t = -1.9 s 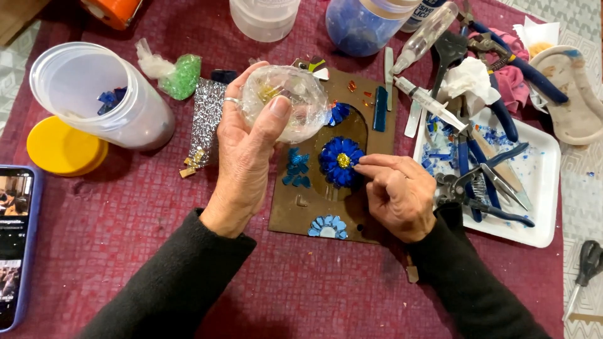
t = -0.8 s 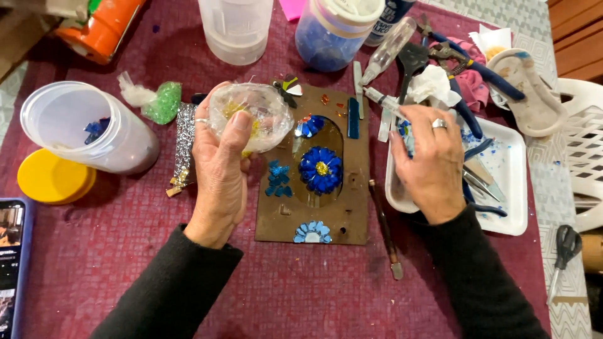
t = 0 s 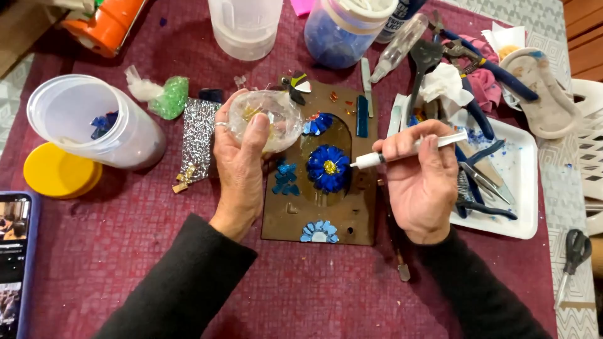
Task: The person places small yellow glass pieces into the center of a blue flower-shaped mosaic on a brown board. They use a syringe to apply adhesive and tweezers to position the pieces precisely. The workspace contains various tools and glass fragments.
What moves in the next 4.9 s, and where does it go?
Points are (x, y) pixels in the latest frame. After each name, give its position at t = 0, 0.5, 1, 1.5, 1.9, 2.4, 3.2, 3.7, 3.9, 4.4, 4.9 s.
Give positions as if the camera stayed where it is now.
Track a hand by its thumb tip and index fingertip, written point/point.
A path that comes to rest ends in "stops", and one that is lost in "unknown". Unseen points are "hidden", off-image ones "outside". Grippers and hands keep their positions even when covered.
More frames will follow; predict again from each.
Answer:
plastic syringe: (407, 151) (373, 161) (364, 159) (387, 151) (394, 166) (382, 167) (377, 167) stops
right hand: (435, 140)/(421, 130) (341, 166)/(368, 165) (339, 172)/(362, 172) (359, 160)/(367, 153) (487, 143)/(407, 161) (443, 147)/(401, 160) (430, 145)/(396, 159) (416, 144)/(397, 158) (414, 144)/(394, 152) (410, 145)/(393, 151) (408, 145)/(391, 149)

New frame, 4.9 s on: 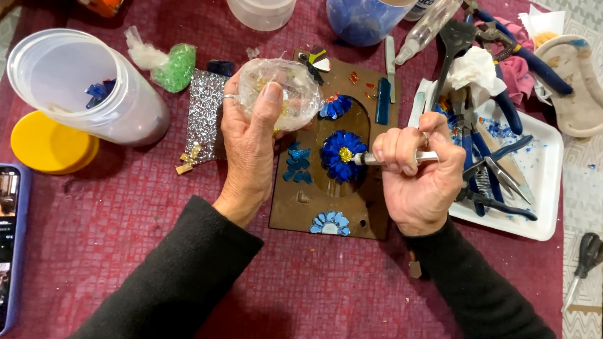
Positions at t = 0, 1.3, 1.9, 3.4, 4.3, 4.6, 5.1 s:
clear plastic bag of yellow glass bits: (279, 95) (277, 94) (277, 90) (287, 86) (277, 78) (278, 79) (283, 79)
plastic syringe: (398, 157) (427, 81) (431, 92) stops
metal tweezers: (508, 181) (508, 181) (508, 181) (508, 181) (515, 171) (594, 171) (468, 119)
left hand: (272, 89)/(263, 66) (266, 86)/(263, 69) (266, 80)/(267, 68) (284, 88)/(269, 60) (275, 72)/(259, 54) (274, 75)/(260, 49) (276, 72)/(266, 46)
right hand: (441, 135)/(421, 138) (387, 141)/(397, 136) (407, 129)/(405, 111) (540, 209)/(541, 202) (507, 179)/(513, 170) (560, 163)/(576, 155) (461, 127)/(460, 107)

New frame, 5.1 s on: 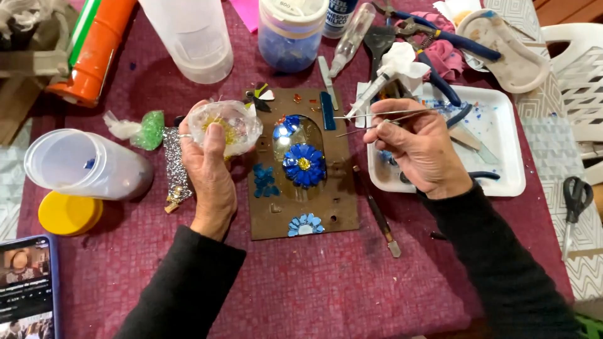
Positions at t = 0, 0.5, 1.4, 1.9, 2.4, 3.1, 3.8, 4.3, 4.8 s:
metal tweezers: (386, 118) (368, 142) (362, 142) (364, 141) (352, 156) (352, 157) (352, 155) (357, 154) (351, 163)
right hand: (384, 126)/(380, 109) (353, 151)/(356, 142) (346, 151)/(345, 149) (347, 147)/(347, 143) (336, 164)/(336, 158) (335, 165)/(336, 157) (338, 165)/(343, 152) (345, 161)/(350, 150) (336, 169)/(342, 164)

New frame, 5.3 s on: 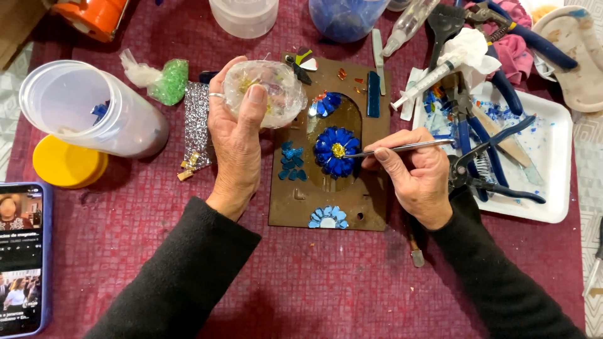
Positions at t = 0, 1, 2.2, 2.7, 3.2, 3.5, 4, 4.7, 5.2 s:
clear plastic bag of yellow glass bits: (265, 93) (265, 93) (313, 118) (283, 95) (282, 96) (271, 87) stops
metal tweezers: (399, 148) (402, 146) (351, 151) (275, 120) (282, 103) (398, 113) (373, 144) (368, 150) (483, 141)
left hand: (257, 90)/(243, 61) (258, 90)/(242, 60) (279, 140)/(302, 62) (243, 145)/(267, 45) (270, 118)/(276, 53) (229, 85)/(248, 52) (225, 83)/(253, 53) stops
right hand: (380, 152)/(384, 147) (383, 149)/(388, 143) (337, 143)/(323, 125) (283, 120)/(291, 110) (283, 109)/(280, 97) (362, 111)/(365, 95) (354, 140)/(352, 118) (355, 147)/(351, 110) (543, 101)/(452, 139)

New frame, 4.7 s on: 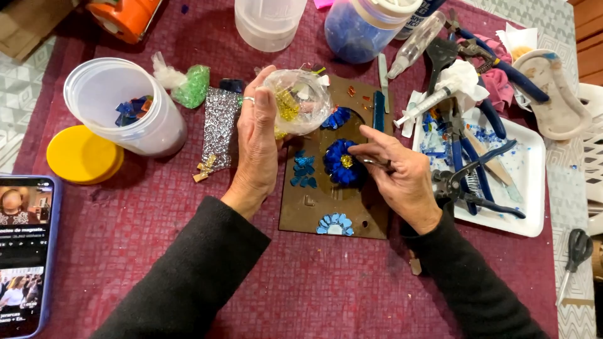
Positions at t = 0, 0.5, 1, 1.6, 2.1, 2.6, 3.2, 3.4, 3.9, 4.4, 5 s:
metal tweezers: (376, 164) (483, 160) (416, 155) (411, 155) stops
right hand: (363, 160)/(363, 126) (536, 129)/(453, 158) (392, 154)/(395, 141) (383, 152)/(396, 149) (378, 155)/(391, 151) stops

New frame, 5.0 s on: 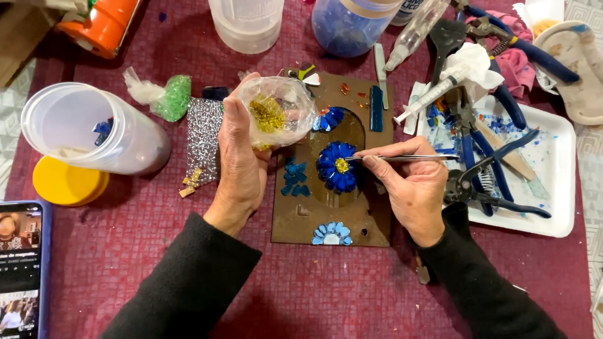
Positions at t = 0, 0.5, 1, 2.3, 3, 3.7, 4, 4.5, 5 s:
clear plastic bag of yellow glass bits: (277, 111) (277, 112) (276, 112) (261, 99) (264, 100) (265, 100) (271, 100) stops
metal tweezers: (403, 157) (403, 159) (442, 162) (375, 207) (379, 206) (388, 201) (380, 202) (382, 204) (388, 198)
left hand: (225, 106)/(258, 76) (226, 107)/(258, 77) (228, 103)/(258, 76) (211, 90)/(249, 80) (213, 90)/(250, 80) (215, 91)/(252, 81) (224, 94)/(257, 79) stops
right hand: (370, 158)/(382, 153) (371, 158)/(385, 153) (422, 154)/(433, 146) (365, 181)/(372, 181) (369, 180)/(372, 178) (371, 180)/(377, 179) (367, 180)/(374, 178) (365, 185)/(374, 180) (371, 184)/(378, 178)

